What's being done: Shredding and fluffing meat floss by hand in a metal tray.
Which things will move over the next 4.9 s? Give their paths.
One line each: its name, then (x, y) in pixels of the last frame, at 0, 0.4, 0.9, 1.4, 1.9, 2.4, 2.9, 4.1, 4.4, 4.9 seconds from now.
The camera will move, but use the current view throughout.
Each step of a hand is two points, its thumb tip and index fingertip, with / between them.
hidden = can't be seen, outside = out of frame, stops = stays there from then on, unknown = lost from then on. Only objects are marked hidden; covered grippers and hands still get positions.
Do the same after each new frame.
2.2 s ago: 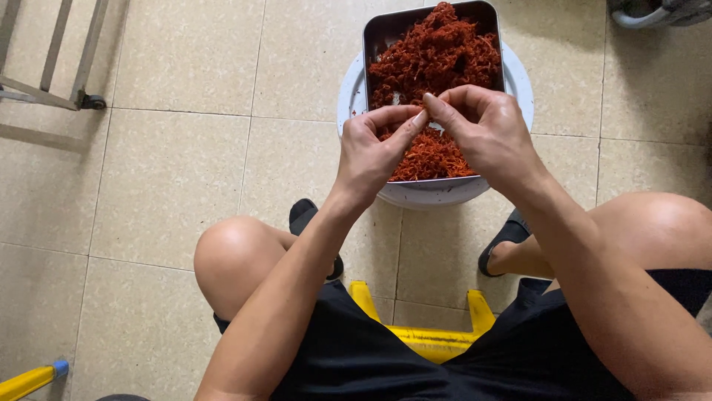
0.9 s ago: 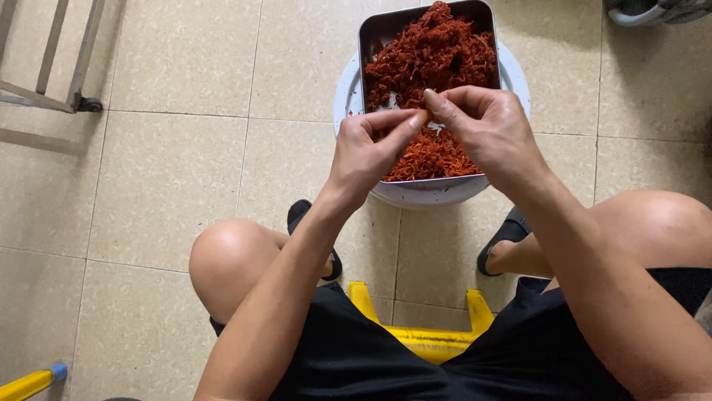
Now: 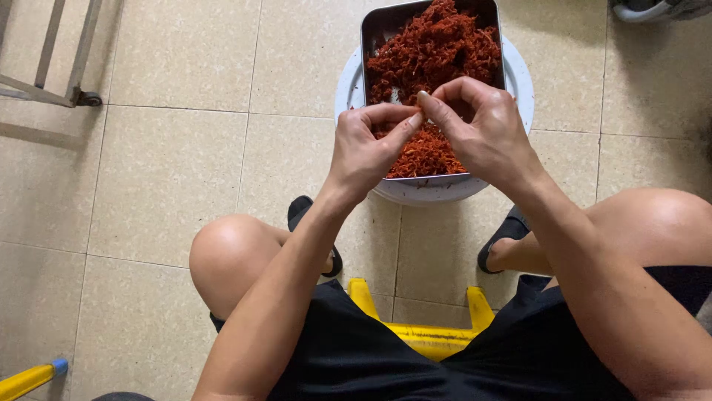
small clump of red meat floss: (422, 110) (401, 103) (427, 108) (416, 105) (409, 98) (415, 98) (405, 95) (399, 104) stops
left hand: (417, 119)/(420, 112) (394, 110)/(392, 106) (424, 123)/(423, 110) (411, 115)/(418, 112) (405, 106)/(403, 101) (411, 110)/(415, 104) (398, 104)/(403, 99) (397, 111)/(399, 108) stops
right hand: (423, 104)/(429, 105) (442, 90)/(435, 105) (432, 95)/(428, 112) (426, 106)/(424, 107) (434, 105)/(429, 111) (424, 103)/(421, 103) (428, 103)/(422, 111) (427, 158)/(427, 152) (414, 191)/(421, 186) (422, 184)/(434, 182)

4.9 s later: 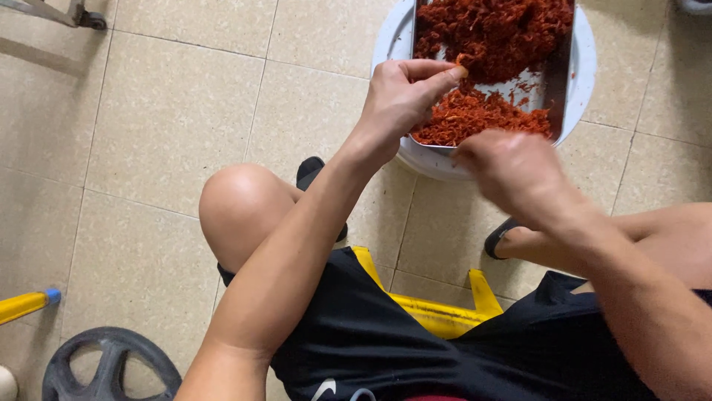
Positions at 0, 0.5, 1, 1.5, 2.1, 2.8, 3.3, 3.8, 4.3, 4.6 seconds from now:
metal tray of meat floss: (492, 55) (491, 53) (497, 48) (497, 48) (497, 48) (497, 48) (497, 48) (497, 48) (488, 39) (490, 39)
small clump of red meat floss: (462, 67) (462, 67) (475, 67) (482, 75) (484, 78) (449, 83) hidden hidden hidden hidden
left hand: (458, 74)/(456, 73) (458, 75)/(461, 75) (455, 71)/(470, 74) (472, 76)/(484, 72) (476, 86)/(477, 80) (445, 83)/(445, 86) (452, 96)/(439, 96) (412, 96)/(390, 114) (393, 97)/(389, 113) (388, 96)/(387, 110)
right hand: (461, 162)/(472, 161) (462, 168)/(472, 170) (481, 131)/(480, 132) (494, 84)/(489, 74) (492, 88)/(488, 76) (514, 87)/(512, 82) (493, 118)/(477, 100) (481, 138)/(481, 132) (526, 184)/(521, 158) (502, 186)/(496, 166)

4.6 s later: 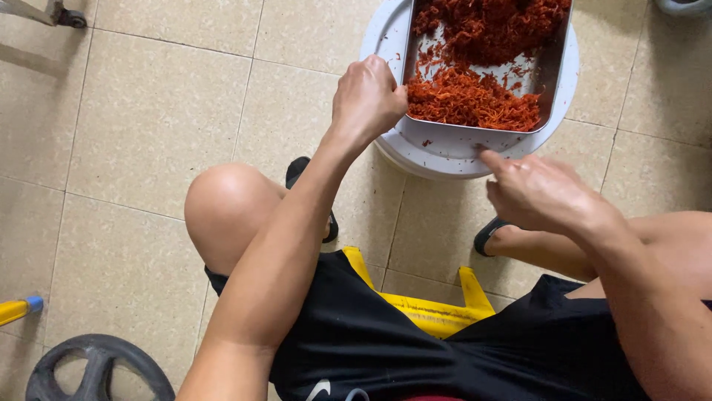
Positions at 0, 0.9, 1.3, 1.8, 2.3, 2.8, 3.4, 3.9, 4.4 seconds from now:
small clump of red meat floss: hidden hidden hidden (459, 95) (465, 94) (502, 61) (498, 67) (493, 73) (495, 73)
left hand: (386, 93)/(385, 107) (397, 96)/(387, 105) (410, 96)/(386, 117) (455, 21)/(495, 63) (470, 28)/(503, 77) (494, 76)/(500, 68) (495, 76)/(495, 67) (485, 75)/(488, 73) (484, 80)/(487, 71)
right hand: (499, 183)/(493, 163) (485, 146)/(464, 118) (490, 98)/(493, 89) (480, 90)/(480, 81) (497, 78)/(498, 74) (524, 55)/(521, 58) (511, 67)/(508, 75) (551, 50)/(532, 58) (519, 71)/(505, 84)

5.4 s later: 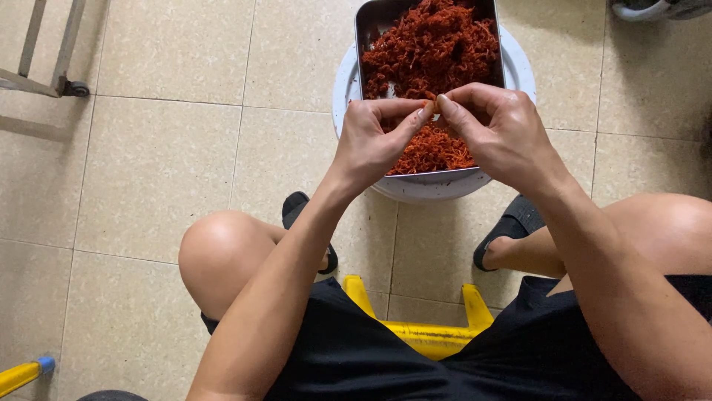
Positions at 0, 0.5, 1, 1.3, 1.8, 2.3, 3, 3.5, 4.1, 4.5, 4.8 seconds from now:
small clump of red meat floss: (432, 104) (427, 101) (428, 106) (424, 103) (417, 99) (401, 92) (393, 143) (397, 133) (404, 119) (399, 123) (397, 115)
left hand: (426, 111)/(433, 99) (425, 107)/(429, 98) (424, 114)/(430, 100) (419, 112)/(426, 102) (406, 102)/(417, 98) (394, 91)/(404, 86) (407, 101)/(408, 138) (408, 94)/(428, 102) (419, 110)/(428, 102) (406, 98)/(419, 94) (403, 95)/(415, 93)
right hand: (444, 107)/(438, 103) (438, 110)/(438, 102) (437, 102)/(433, 106) (437, 100)/(431, 109) (435, 106)/(428, 101) (441, 105)/(435, 112) (438, 129)/(448, 129) (411, 130)/(414, 112) (447, 80)/(447, 96) (436, 96)/(433, 97) (455, 82)/(449, 89)

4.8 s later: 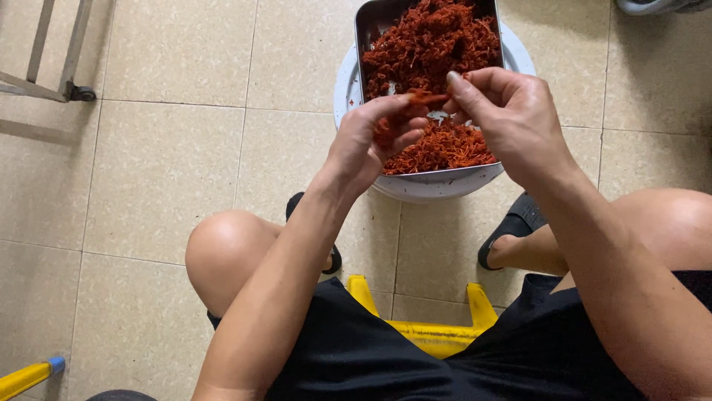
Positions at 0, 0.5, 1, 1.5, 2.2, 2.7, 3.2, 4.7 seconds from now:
small clump of red meat floss: (398, 119) (405, 120) (382, 114) (407, 119) (405, 125) (420, 116) (412, 116) (426, 107)
left hand: (403, 99)/(416, 98) (409, 103)/(420, 98) (382, 88)/(394, 89) (409, 102)/(415, 100) (408, 102)/(427, 99) (420, 111)/(433, 109) (414, 105)/(421, 102) (417, 108)/(427, 107)
right hand: (455, 86)/(449, 93) (435, 106)/(437, 108) (469, 80)/(460, 86) (440, 100)/(438, 109) (448, 96)/(446, 89) (442, 99)/(445, 88) (468, 78)/(461, 90) (441, 107)/(438, 97)

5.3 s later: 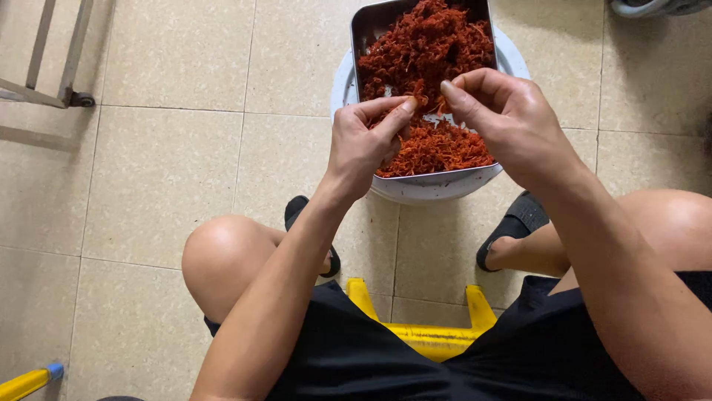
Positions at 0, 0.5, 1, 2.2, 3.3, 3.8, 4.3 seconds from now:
left hand: (410, 106)/(417, 103) (413, 112)/(418, 105) (420, 117)/(422, 105) (411, 108)/(414, 101) (417, 108)/(421, 102) (409, 105)/(413, 97) (409, 106)/(422, 97)
right hand: (450, 94)/(445, 99) (438, 100)/(435, 100) (429, 105)/(432, 112) (439, 106)/(434, 111) (434, 98)/(429, 105) (443, 99)/(435, 111) (437, 99)/(431, 104)

